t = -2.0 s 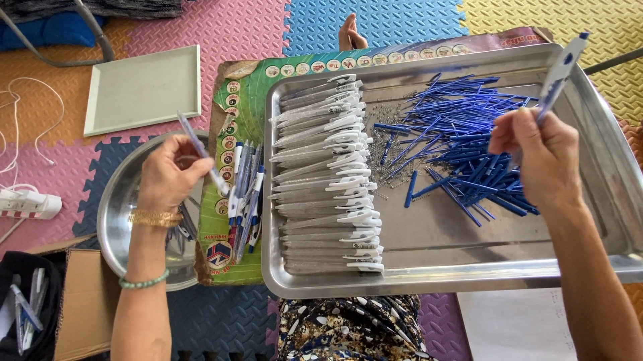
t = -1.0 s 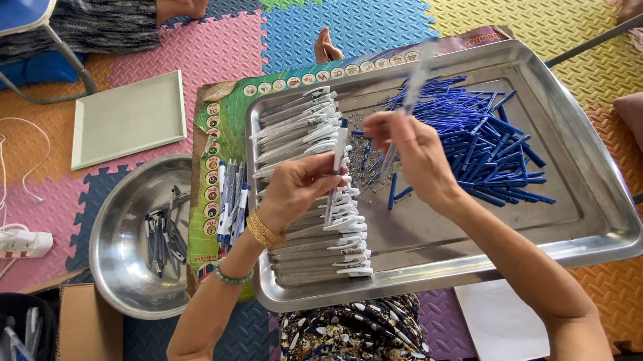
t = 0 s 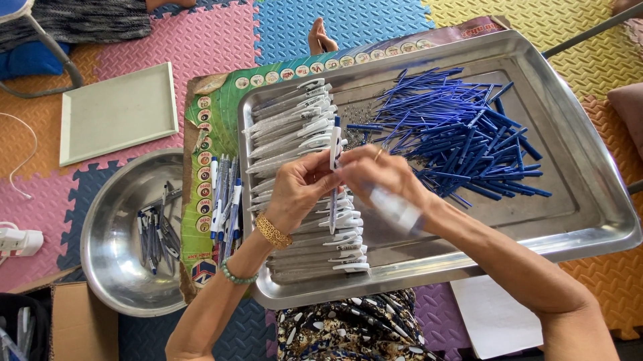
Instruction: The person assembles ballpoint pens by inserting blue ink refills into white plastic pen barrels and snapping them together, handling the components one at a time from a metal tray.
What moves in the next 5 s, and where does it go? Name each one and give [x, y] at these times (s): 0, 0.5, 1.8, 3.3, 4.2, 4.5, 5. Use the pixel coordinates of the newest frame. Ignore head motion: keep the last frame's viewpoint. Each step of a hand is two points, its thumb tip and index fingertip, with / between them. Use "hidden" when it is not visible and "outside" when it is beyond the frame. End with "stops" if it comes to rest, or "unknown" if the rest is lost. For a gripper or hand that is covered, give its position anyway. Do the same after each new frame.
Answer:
blue and white ballpoint pen: [382, 201] [414, 96] [466, 56] [404, 137] [417, 131] [472, 95] [498, 78]
ballpoint pen with white clip: [334, 175] [337, 188] [273, 128] [258, 117] stops
blue plastic pen plunger: [337, 122] [366, 140] hidden hidden hidden hidden hidden
left hand: [341, 176]/[339, 150] [346, 190]/[354, 164] [287, 124]/[289, 120] [354, 155]/[357, 155] [373, 157]/[373, 152] [362, 168]/[347, 162] [212, 187]/[203, 175]
right hand: [342, 175]/[345, 175] [365, 122]/[357, 132] [462, 71]/[460, 84] [392, 151]/[405, 143] [411, 141]/[422, 137] [463, 110]/[465, 103] [480, 86]/[487, 67]

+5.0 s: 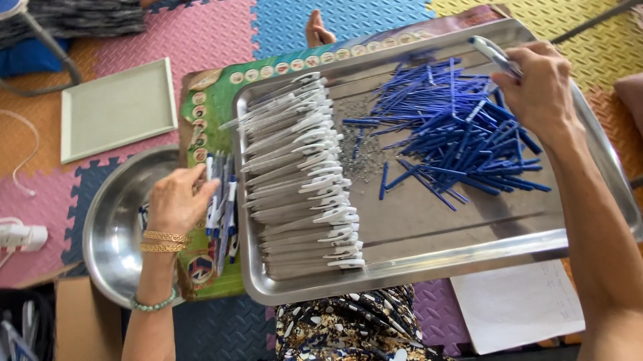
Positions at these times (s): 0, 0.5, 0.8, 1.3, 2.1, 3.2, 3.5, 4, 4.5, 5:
blue and white ballpoint pen: [510, 68] [475, 81] [430, 108] [360, 137] [427, 154] [432, 168] [400, 122] [474, 73] [413, 123] [434, 134]
ballpoint pen with white clip: hidden [207, 188] [191, 172] [336, 178] [339, 182] [337, 190] [344, 198] [336, 185] [316, 143] [297, 142]
blue plastic pen plunger: hidden hidden hidden [344, 129] [335, 133] [345, 131] [372, 151] [465, 102] hidden hidden
left hand: [218, 181]/[208, 170] [206, 199]/[205, 185] [225, 185]/[217, 172] [332, 193]/[331, 169] [347, 189]/[348, 156] [346, 186]/[347, 156] [355, 202]/[363, 172] [343, 188]/[354, 165] [322, 146]/[341, 149] [304, 152]/[315, 142]
right hand: [491, 76]/[499, 56] [455, 81]/[471, 97] [406, 115]/[390, 136] [338, 145]/[345, 167] [361, 172]/[378, 162] [363, 163]/[361, 168] [378, 134]/[373, 139] [457, 84]/[449, 80] [398, 143]/[389, 143] [423, 142]/[422, 138]

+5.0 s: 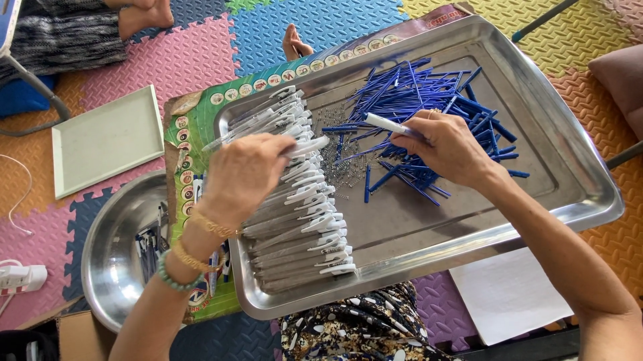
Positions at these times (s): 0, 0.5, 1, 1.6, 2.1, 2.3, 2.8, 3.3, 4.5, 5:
blue and white ballpoint pen: [407, 131] [475, 112] [491, 117] [503, 102] [513, 95] [514, 95] [473, 112] [403, 146] [401, 106] [485, 56]
ballpoint pen with white clip: [276, 153] [332, 175] [252, 121] hidden hidden hidden hidden hidden hidden hidden
ballpoint pen with white clip: hidden hidden hidden hidden [198, 209] [197, 214] [214, 196] [309, 192] [330, 196] [336, 211]
blue plastic pen plunger: hidden hidden hidden hidden hidden hidden hidden [311, 144] [343, 141] [459, 100]
left hand: [284, 163]/[294, 151] [342, 173]/[344, 162] [259, 125]/[262, 112] [216, 140]/[208, 125] [195, 223]/[193, 221] [203, 221]/[194, 215] [223, 203]/[215, 188] [312, 196]/[320, 177] [336, 194]/[343, 173] [342, 209]/[352, 183]
right hand: [398, 140]/[396, 136] [459, 123]/[462, 118] [471, 121]/[465, 112] [478, 110]/[471, 108] [497, 100]/[478, 135] [498, 100]/[482, 134] [447, 125]/[438, 145] [349, 171]/[348, 170] [363, 125]/[355, 128] [461, 77]/[456, 97]

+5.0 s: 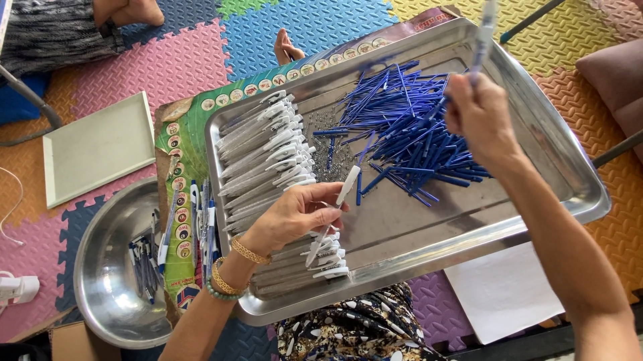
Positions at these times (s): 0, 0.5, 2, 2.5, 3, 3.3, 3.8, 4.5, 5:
blue and white ballpoint pen: [478, 58] [397, 116] [461, 48] [454, 60] [331, 144] [347, 115] [376, 117] [379, 152] [402, 111]
ballpoint pen with white clip: [334, 216] [329, 198] hidden hidden hidden hidden hidden hidden hidden
ballpoint pen with white clip: [168, 233] [168, 233] hidden [164, 229] [269, 209] [300, 202] [293, 191] [302, 195] [306, 202]
blue plastic pen plunger: hidden hidden hidden hidden [315, 150] [308, 144] [297, 135] [306, 138] [325, 144]
left hand: [340, 214]/[349, 188] [334, 198]/[347, 171] [193, 182]/[186, 165] [168, 232]/[164, 222] [286, 205]/[274, 205] [294, 200]/[298, 185] [311, 191]/[317, 169] [320, 197]/[319, 164] [324, 198]/[328, 169]
right hand: [455, 79]/[451, 99] [381, 133]/[380, 143] [443, 61]/[451, 55] [436, 75]/[430, 94] [324, 149]/[302, 153] [329, 137]/[323, 143] [357, 123]/[337, 145] [318, 175]/[324, 166] [339, 134]/[334, 136]

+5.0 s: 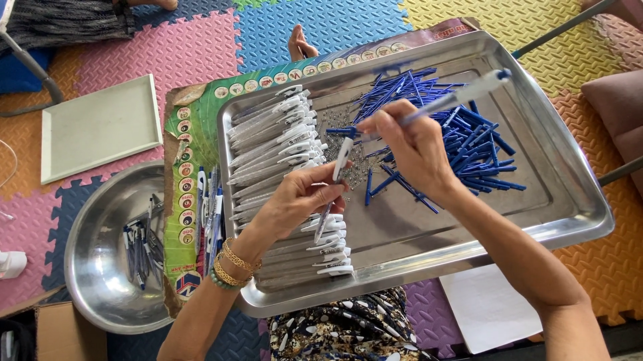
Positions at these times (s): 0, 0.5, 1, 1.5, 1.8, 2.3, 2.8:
blue and white ballpoint pen: [434, 107] [457, 56] [393, 119] [389, 111] [398, 115] [400, 127] [428, 86]
ballpoint pen with white clip: [333, 189] [326, 203] [317, 157] [283, 115] [255, 122] [282, 203] hidden
blue plastic pen plunger: [353, 133] [425, 103] hidden hidden hidden hidden hidden
thin blue ink refill: hidden hidden hidden [361, 131] [375, 129] hidden hidden
left hand: [343, 189]/[348, 161] [334, 208]/[341, 177] [323, 158]/[336, 150] [309, 117]/[307, 120] [264, 130]/[271, 131] [296, 221]/[301, 203] [342, 161]/[338, 153]
right hand: [369, 125]/[362, 127] [432, 77]/[430, 90] [392, 129]/[374, 138] [383, 132]/[376, 132] [403, 123]/[406, 120] [404, 133]/[401, 130] [425, 98]/[428, 91]

